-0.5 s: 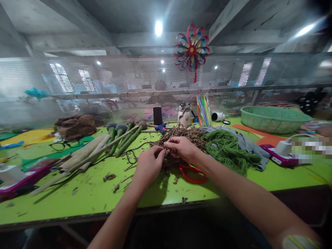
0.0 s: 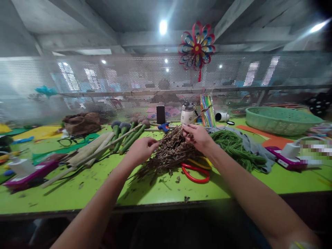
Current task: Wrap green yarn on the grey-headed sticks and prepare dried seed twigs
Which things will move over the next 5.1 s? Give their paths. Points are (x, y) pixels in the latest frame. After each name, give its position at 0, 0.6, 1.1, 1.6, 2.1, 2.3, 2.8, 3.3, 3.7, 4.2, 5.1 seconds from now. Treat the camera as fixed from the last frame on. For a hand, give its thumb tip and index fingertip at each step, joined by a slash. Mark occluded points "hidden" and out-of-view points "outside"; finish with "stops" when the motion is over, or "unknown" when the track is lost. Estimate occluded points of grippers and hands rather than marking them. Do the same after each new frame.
large bundle of dried seed twigs: (172, 147) (172, 145) (168, 137) (166, 137) (170, 137) (171, 139) (171, 138) (170, 141) (172, 141) (175, 142) (173, 143)
left hand: (161, 144)/(159, 147) (158, 159)/(156, 158) (150, 149)/(148, 150) (150, 149)/(148, 150) (155, 150)/(154, 147) (159, 151)/(157, 145) (153, 149)/(155, 153) (151, 150)/(153, 157) (150, 150)/(151, 152) (160, 151)/(157, 153) (160, 152)/(156, 161)
right hand: (182, 126)/(184, 131) (182, 126)/(185, 131) (174, 137)/(176, 141) (169, 145)/(175, 147) (167, 142)/(168, 149) (170, 139)/(171, 144) (169, 142)/(172, 147) (171, 145)/(173, 147) (172, 148)/(175, 146) (171, 146)/(174, 146) (173, 138)/(177, 143)

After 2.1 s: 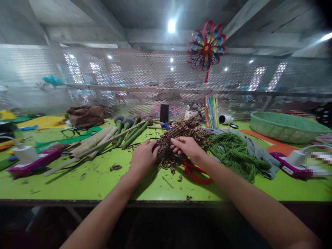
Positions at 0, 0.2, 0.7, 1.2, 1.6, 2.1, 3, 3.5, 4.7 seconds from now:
large bundle of dried seed twigs: (175, 135) (177, 137) (177, 136) (175, 138) (176, 139) (180, 140) (177, 141) stops
left hand: (158, 147)/(157, 144) (163, 148)/(161, 142) (157, 146)/(158, 150) (155, 147)/(156, 154) (154, 147)/(154, 149) (164, 148)/(160, 150) (164, 149)/(159, 158) (168, 155)/(162, 163) (167, 162)/(168, 174)
right hand: (171, 140)/(172, 146) (174, 137)/(176, 142) (173, 140)/(176, 145) (175, 143)/(178, 145) (176, 146)/(179, 144) (175, 144)/(178, 144) (177, 136)/(181, 141) (172, 143)/(175, 146) (169, 146)/(172, 150)

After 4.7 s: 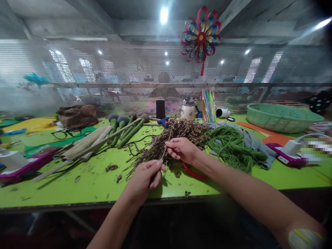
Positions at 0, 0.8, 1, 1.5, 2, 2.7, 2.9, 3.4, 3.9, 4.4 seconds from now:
small bunch of dried seed twigs: (165, 149) (168, 146) (169, 148) (170, 148) (169, 149) (166, 146) (163, 147) (162, 146) (160, 144) (160, 141)
left hand: (163, 160)/(165, 172) (161, 163)/(156, 175) (164, 164)/(158, 175) (167, 163)/(161, 175) (163, 165)/(158, 177) (155, 161)/(151, 169) (150, 159)/(147, 166) (151, 154)/(151, 166) (145, 155)/(143, 162) (146, 154)/(143, 164)
right hand: (165, 144)/(168, 147) (179, 134)/(180, 138) (172, 138)/(175, 142) (174, 135)/(177, 141) (175, 139)/(180, 144) (182, 132)/(181, 132) (184, 132)/(181, 126) (175, 136)/(171, 135) (177, 135)/(171, 133) (175, 135)/(175, 139)

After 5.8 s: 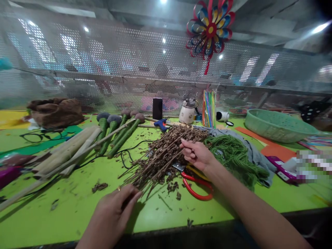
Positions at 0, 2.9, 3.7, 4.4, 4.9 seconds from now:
left hand: (141, 198)/(138, 203) (95, 230)/(100, 231) (159, 167)/(166, 167) (162, 175)/(167, 176) (168, 174)/(168, 174)
right hand: (182, 142)/(182, 148) (177, 154)/(168, 153) (182, 149)/(174, 140) (172, 156)/(173, 161) (171, 158)/(171, 162)

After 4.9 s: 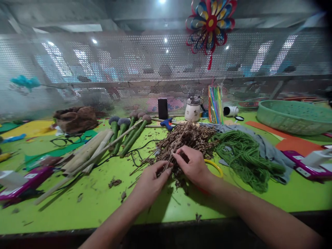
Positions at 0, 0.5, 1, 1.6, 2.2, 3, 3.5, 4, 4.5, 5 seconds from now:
small bunch of dried seed twigs: (170, 159) (171, 156) (173, 155) (171, 152) (173, 156) (166, 155) (170, 152) (169, 153) (166, 151) (168, 149)
left hand: (174, 170)/(175, 170) (167, 161)/(170, 167) (170, 166)/(176, 172) (170, 159)/(174, 165) (174, 163)/(176, 168) (173, 158)/(173, 159) (177, 154)/(179, 155) (176, 153)/(180, 151) (167, 146)/(176, 150) (169, 148)/(179, 148)
right hand: (176, 155)/(177, 159) (174, 159)/(179, 166) (175, 152)/(177, 156) (178, 150)/(183, 154) (180, 147)/(181, 148) (189, 174)/(185, 173) (170, 160)/(171, 165) (170, 163)/(173, 165) (172, 160)/(173, 160) (169, 162)/(169, 159)

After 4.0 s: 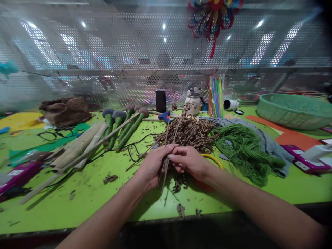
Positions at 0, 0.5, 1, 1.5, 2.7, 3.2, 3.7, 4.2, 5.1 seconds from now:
small bunch of dried seed twigs: (168, 148) (164, 146) (166, 144) (167, 148) (163, 146) (164, 149) (162, 149) (161, 146) (178, 138)
left hand: (175, 148)/(179, 146) (166, 141)/(176, 145) (167, 143)/(178, 143) (171, 146)/(180, 146) (167, 145)/(172, 154) (169, 147)/(173, 157) (167, 147)/(172, 156) (168, 150)/(172, 150) (173, 152)/(178, 157)
right hand: (169, 159)/(172, 161) (171, 156)/(172, 155) (168, 158)/(168, 155) (171, 171)/(163, 164) (183, 171)/(180, 168) outside (195, 205)/(187, 206) (178, 163)/(177, 166) (180, 131)/(178, 142)

